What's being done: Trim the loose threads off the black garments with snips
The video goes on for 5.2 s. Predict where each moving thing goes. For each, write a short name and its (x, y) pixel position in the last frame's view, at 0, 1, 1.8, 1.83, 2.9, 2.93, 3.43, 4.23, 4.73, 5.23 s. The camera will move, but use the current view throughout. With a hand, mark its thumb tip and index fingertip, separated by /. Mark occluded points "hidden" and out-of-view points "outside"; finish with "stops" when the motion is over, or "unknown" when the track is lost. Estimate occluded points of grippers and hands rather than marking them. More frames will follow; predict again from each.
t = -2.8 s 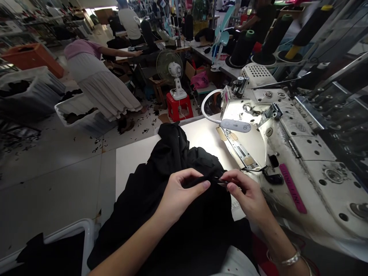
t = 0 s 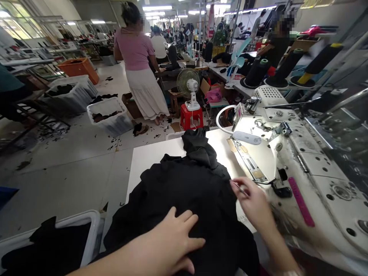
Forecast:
thread snips: (243, 189) (246, 180) (239, 182) (239, 183) (235, 183) (235, 183) (232, 180) (234, 180) (257, 187) (262, 199)
black garment: (184, 199) (194, 195) (202, 200) (202, 200) (201, 203) (201, 203) (201, 203) (197, 202) (188, 192) (174, 225)
left hand: (198, 271)/(208, 244) (220, 166)/(222, 171) (226, 180)/(225, 180) (226, 180)/(225, 180) (227, 183)/(227, 183) (227, 183)/(226, 183) (227, 183)/(228, 183) (227, 184)/(214, 166) (194, 139)/(193, 143) (157, 192)/(162, 177)
right hand: (231, 186)/(230, 186) (223, 179)/(225, 182) (241, 182)/(235, 183) (240, 183)/(235, 185) (236, 182)/(232, 186) (236, 182)/(233, 187) (234, 180)/(230, 186) (223, 180)/(225, 187) (237, 184)/(239, 193) (245, 197)/(248, 214)

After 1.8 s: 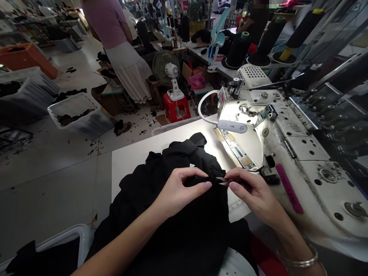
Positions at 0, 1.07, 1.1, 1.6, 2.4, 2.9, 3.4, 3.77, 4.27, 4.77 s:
thread snips: (227, 182) (223, 183) (223, 183) (219, 180) (221, 180) (246, 186) (252, 198) (229, 203) (268, 164) (238, 214)
black garment: (187, 211) (187, 215) (186, 215) (186, 214) (181, 214) (172, 201) (155, 250) (162, 251) (133, 233) outside
left hand: (212, 183)/(211, 182) (213, 186)/(213, 185) (213, 186)/(213, 185) (214, 186)/(215, 186) (214, 188)/(197, 168) (175, 136)/(175, 140) (127, 216)/(136, 191) (144, 210)/(150, 193) unknown
right hand: (228, 182)/(223, 184) (223, 183)/(220, 187) (223, 183)/(221, 187) (221, 180)/(218, 186) (210, 182)/(213, 188) (225, 185)/(228, 194) (234, 198)/(239, 214) (217, 215)/(219, 209) (244, 166)/(248, 168) (222, 215)/(219, 218)

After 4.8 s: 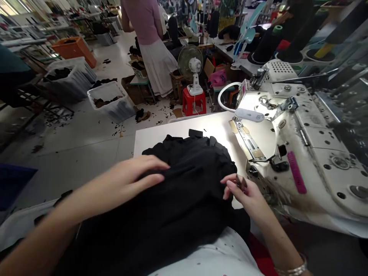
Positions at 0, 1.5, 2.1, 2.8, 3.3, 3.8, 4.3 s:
thread snips: (240, 184) (215, 220) (212, 193) (182, 116) (187, 118) (190, 121) (201, 151)
black garment: (161, 219) (152, 206) (158, 212) hidden hidden hidden hidden
pile of black garments: (193, 152) (193, 152) (184, 167) (177, 135) (178, 129) (179, 125) (168, 158)
left hand: (171, 183)/(175, 176) (171, 204)/(175, 222) (175, 211)/(185, 191) (184, 129)/(185, 128) unknown
right hand: (226, 182)/(222, 186) (195, 213)/(200, 202) (203, 186)/(203, 178) (183, 113)/(181, 118) unknown

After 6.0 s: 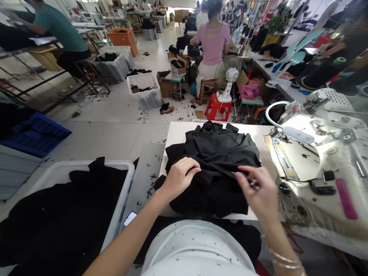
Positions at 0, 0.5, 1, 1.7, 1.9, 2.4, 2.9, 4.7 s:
thread snips: (253, 182) (233, 192) (248, 174) (257, 171) (253, 170) (243, 178) (240, 177) (230, 176)
black garment: (210, 182) (204, 187) (227, 181) (229, 185) (233, 185) (234, 188) (235, 189) hidden
left hand: (198, 168)/(199, 173) (209, 181)/(212, 177) (223, 183)/(225, 183) (230, 178)/(220, 180) (229, 175)/(217, 178) (236, 177)/(219, 177) (238, 179)/(222, 178) unknown
right hand: (236, 175)/(238, 169) (214, 186)/(212, 180) (233, 185)/(221, 168) (240, 171)/(232, 170) (250, 170)/(244, 170) (245, 179)/(241, 183) (242, 177)/(242, 183) (222, 181)/(224, 175)

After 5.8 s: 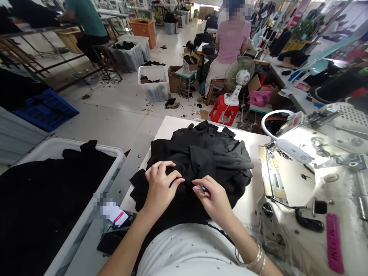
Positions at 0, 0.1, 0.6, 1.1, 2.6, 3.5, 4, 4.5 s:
thread snips: (202, 189) (200, 189) (219, 185) (218, 189) (203, 186) (204, 186) (233, 172) (203, 189)
black garment: (185, 190) (186, 190) (192, 192) (193, 188) (196, 194) (196, 195) (174, 186) hidden
left hand: (182, 178)/(181, 179) (183, 174)/(182, 180) (181, 176)/(195, 182) (197, 190)/(184, 188) (194, 183)/(179, 186) (194, 183)/(179, 186) (147, 173)/(138, 184) unknown
right hand: (197, 187)/(193, 184) (192, 191)/(191, 185) (200, 198)/(201, 196) (202, 196)/(197, 175) (206, 186)/(206, 193) (207, 184)/(208, 192) (234, 169)/(227, 171) (197, 190)/(200, 191)

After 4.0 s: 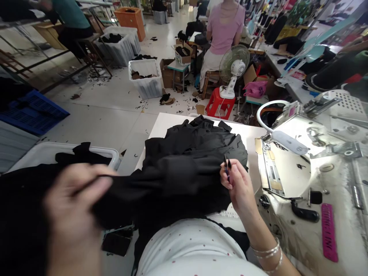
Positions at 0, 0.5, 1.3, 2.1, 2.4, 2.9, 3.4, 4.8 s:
thread snips: (228, 169) (199, 186) (261, 153) (207, 186) (208, 184) (222, 181) (213, 182) (201, 185)
black garment: hidden (174, 187) (196, 182) (186, 188) (184, 193) (191, 189) (191, 190) (193, 192)
right hand: (229, 165)/(222, 168) (193, 188)/(196, 189) (244, 154)/(243, 144) (199, 185)/(200, 177) (189, 199)/(196, 196) (204, 191)/(199, 177) (197, 188)/(191, 177) (207, 187)/(207, 192)

